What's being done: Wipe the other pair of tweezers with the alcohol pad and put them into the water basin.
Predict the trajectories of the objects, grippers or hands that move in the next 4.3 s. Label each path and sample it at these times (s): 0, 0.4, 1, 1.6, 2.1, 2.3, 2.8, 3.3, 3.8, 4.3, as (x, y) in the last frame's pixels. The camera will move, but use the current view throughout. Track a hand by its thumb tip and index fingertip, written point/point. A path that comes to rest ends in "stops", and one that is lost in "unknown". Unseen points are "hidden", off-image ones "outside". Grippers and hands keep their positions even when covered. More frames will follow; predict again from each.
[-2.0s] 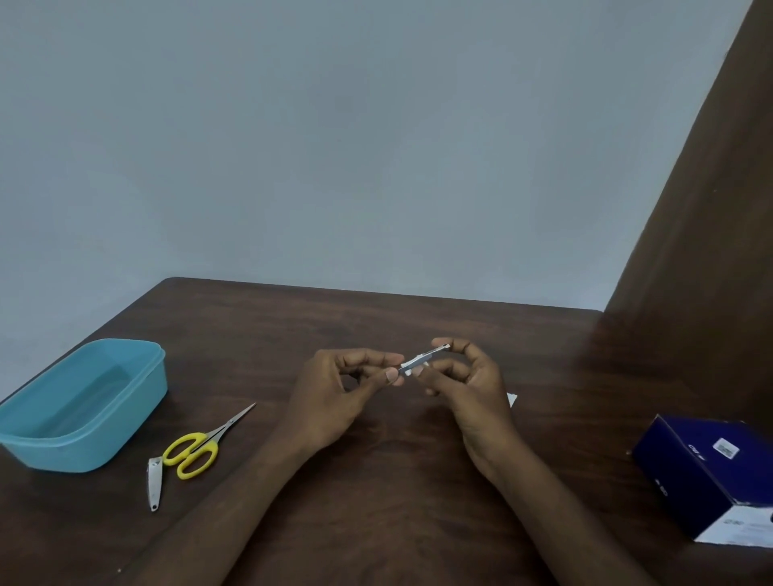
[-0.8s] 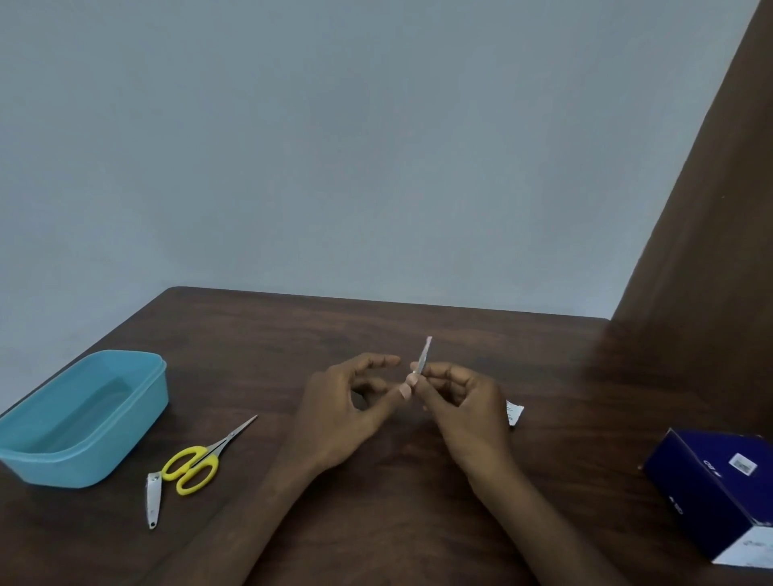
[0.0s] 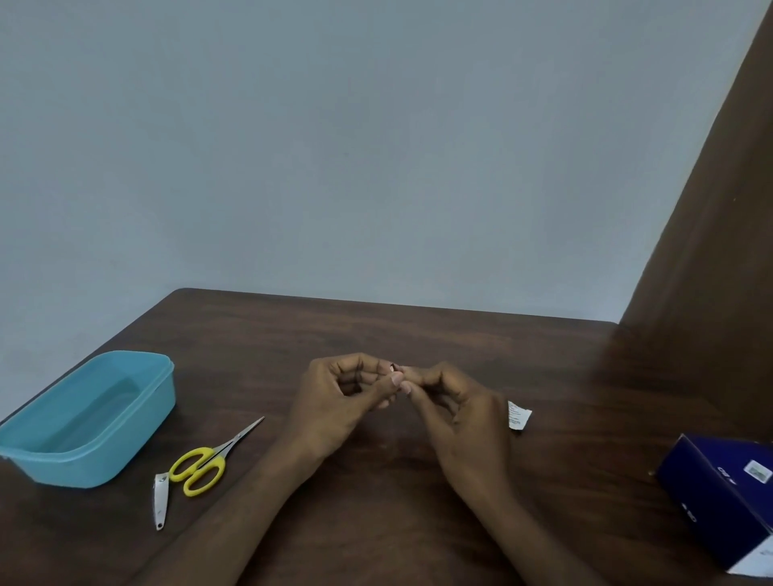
metal tweezers: (400, 373) (402, 381) (408, 392) (391, 383) (389, 370) (390, 370) (400, 384) (410, 376) (410, 375) (399, 387)
small white alcohol pad: (416, 384) (413, 392) (432, 373) (404, 400) (409, 390) (400, 389) (409, 383) (418, 377) (420, 374) (435, 369)
left hand: (396, 378)/(394, 375) (394, 367)/(392, 369) (397, 371)/(395, 375) (379, 354)/(372, 369) (388, 365)/(380, 372) (391, 368)/(384, 377) (405, 379)/(383, 359) (408, 386)/(410, 362) (406, 385)/(410, 357) (399, 378)/(399, 353)
right hand: (409, 384)/(409, 383) (406, 393)/(410, 385) (437, 375)/(432, 371) (406, 398)/(403, 400) (420, 397)/(408, 378) (409, 391)/(397, 377) (409, 388)/(397, 389) (427, 377)/(415, 376) (433, 372)/(427, 370) (444, 368)/(443, 373)

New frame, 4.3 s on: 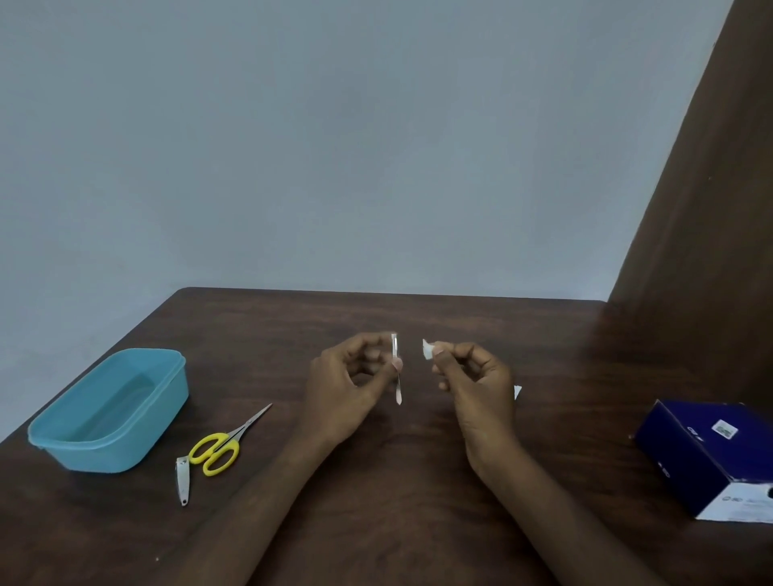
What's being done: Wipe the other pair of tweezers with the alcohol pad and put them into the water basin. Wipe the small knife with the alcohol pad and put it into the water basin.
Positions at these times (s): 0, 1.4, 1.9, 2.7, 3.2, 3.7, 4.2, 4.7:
metal tweezers: (396, 369) (381, 363) (375, 373) (129, 362) hidden hidden hidden hidden
small white alcohol pad: (429, 350) (400, 382) (398, 382) (385, 422) (386, 421) (387, 422) (391, 428) (393, 422)
left hand: (395, 360)/(395, 337) (387, 351)/(381, 331) (376, 354)/(360, 338) (161, 310)/(136, 327) (138, 384)/(106, 367) (178, 371)/(163, 372) (195, 476)/(176, 452) (230, 432)/(235, 426)
right hand: (437, 349)/(436, 353) (389, 383)/(392, 387) (403, 373)/(401, 380) (385, 410)/(386, 420) (386, 408)/(385, 417) (388, 411)/(386, 419) (389, 413)/(391, 427) (392, 410)/(393, 413)

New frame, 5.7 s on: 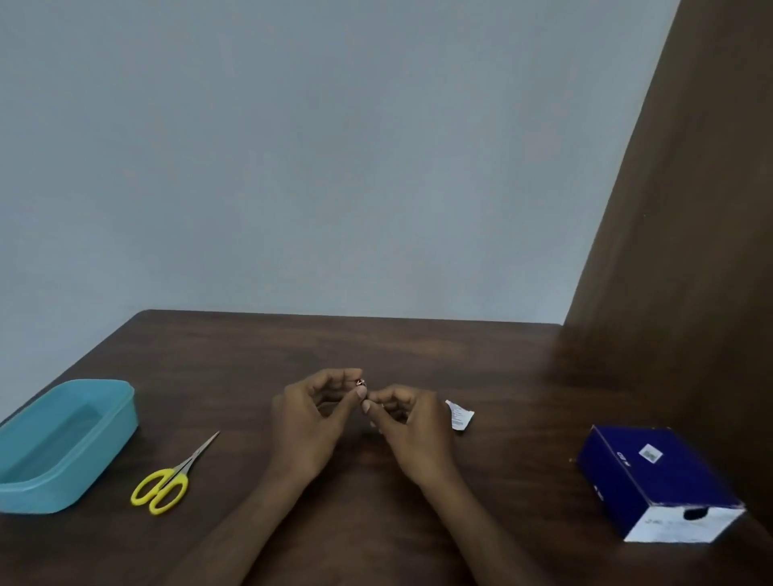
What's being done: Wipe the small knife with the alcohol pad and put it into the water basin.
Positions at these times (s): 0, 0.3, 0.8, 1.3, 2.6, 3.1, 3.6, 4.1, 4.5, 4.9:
small white alcohol pad: (373, 418) (381, 409) (381, 410) (411, 388) (379, 394) (374, 394) (369, 399) (369, 409) stops
silver nail clipper: (361, 389) (358, 389) (361, 388) (373, 396) (360, 405) (361, 402) stops
right hand: (366, 403)/(363, 404) (364, 409)/(364, 409) (367, 404)/(365, 411) (396, 379)/(395, 384) (377, 395)/(378, 385) (381, 390)/(377, 385) (377, 395)/(374, 390) (366, 399)/(368, 398) stops

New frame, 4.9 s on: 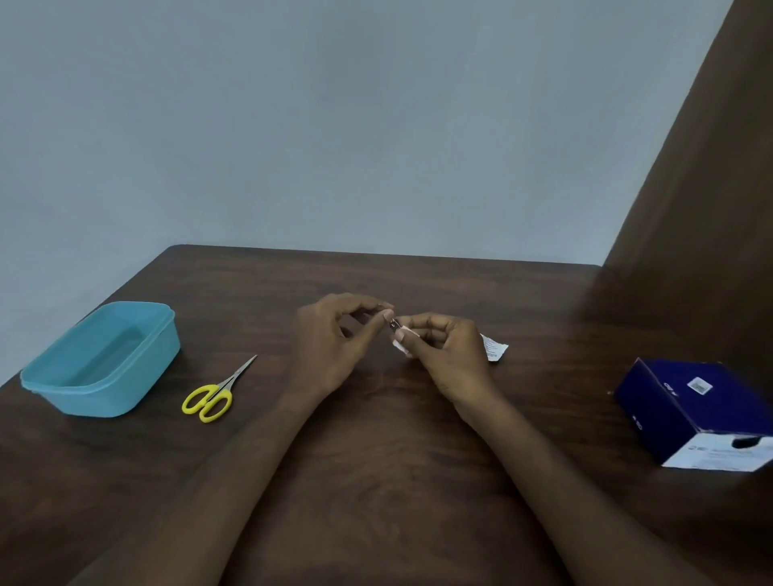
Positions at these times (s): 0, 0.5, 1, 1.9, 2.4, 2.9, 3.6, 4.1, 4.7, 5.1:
small white alcohol pad: (403, 343) (405, 349) (400, 354) (392, 340) (400, 324) (403, 324) (400, 320) (413, 330) (400, 323) (397, 325)

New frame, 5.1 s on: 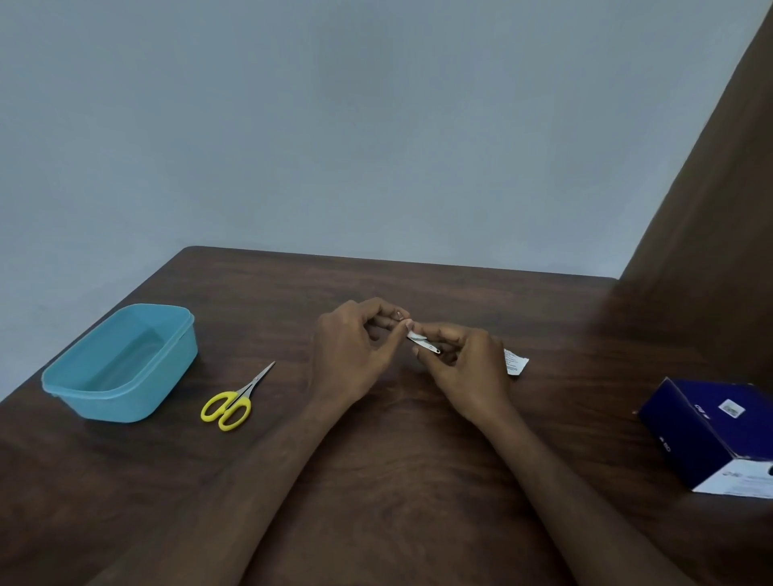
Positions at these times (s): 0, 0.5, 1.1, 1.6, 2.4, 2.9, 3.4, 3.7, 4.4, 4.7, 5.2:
small white alcohol pad: (418, 336) (420, 340) (421, 340) (425, 339) (432, 323) (411, 326) (421, 331) (419, 331) (420, 335) (420, 333) (434, 316)
silver nail clipper: (420, 342) (417, 340) (420, 342) (423, 343) (408, 327) (401, 321) (407, 325) (405, 323) (408, 327) (407, 327) (395, 316)
left hand: (407, 321)/(404, 317) (407, 321)/(404, 320) (409, 324)/(406, 320) (413, 324)/(416, 323) (405, 310)/(405, 322) (397, 307)/(398, 317) (401, 310)/(402, 321) (401, 309)/(403, 318) (405, 311)/(404, 320) (402, 311)/(404, 320) (388, 299)/(392, 317)
right hand: (416, 350)/(411, 327) (416, 348)/(420, 340) (413, 349)/(408, 334) (414, 349)/(416, 341) (431, 325)/(434, 319) (416, 330)/(412, 323) (421, 328)/(423, 332) (422, 332)/(421, 329) (426, 338)/(422, 332) (425, 338)/(422, 333) (445, 322)/(443, 318)

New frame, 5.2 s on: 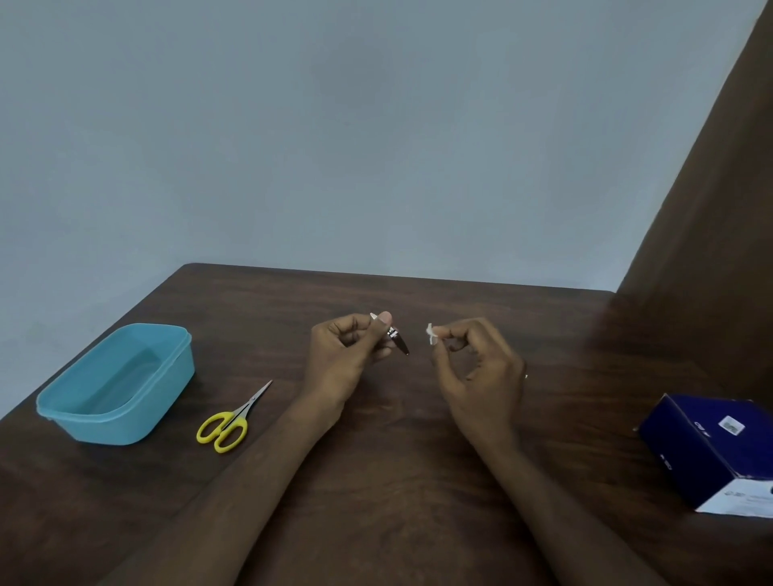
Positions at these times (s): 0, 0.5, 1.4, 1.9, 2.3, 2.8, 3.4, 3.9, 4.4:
small white alcohol pad: (431, 333) (417, 332) (409, 342) (410, 340) (420, 340) (413, 352) (437, 331) (434, 334) hidden
silver nail clipper: (393, 333) (407, 351) (405, 358) (404, 351) (406, 345) (403, 345) (417, 325) (426, 332) (427, 332)
left hand: (386, 317)/(389, 334) (404, 334)/(399, 351) (398, 332)/(397, 353) (395, 326)/(396, 346) (398, 323)/(401, 343) (393, 315)/(408, 319) (414, 337)/(418, 335) (420, 344)/(424, 341) (416, 345)/(427, 341)
right hand: (442, 339)/(440, 336) (430, 340)/(426, 337) (434, 345)/(419, 340) (428, 346)/(418, 340) (436, 342)/(426, 341) (400, 359)/(404, 353) (446, 329)/(441, 330) (439, 335)/(440, 327) (418, 344)/(431, 326)

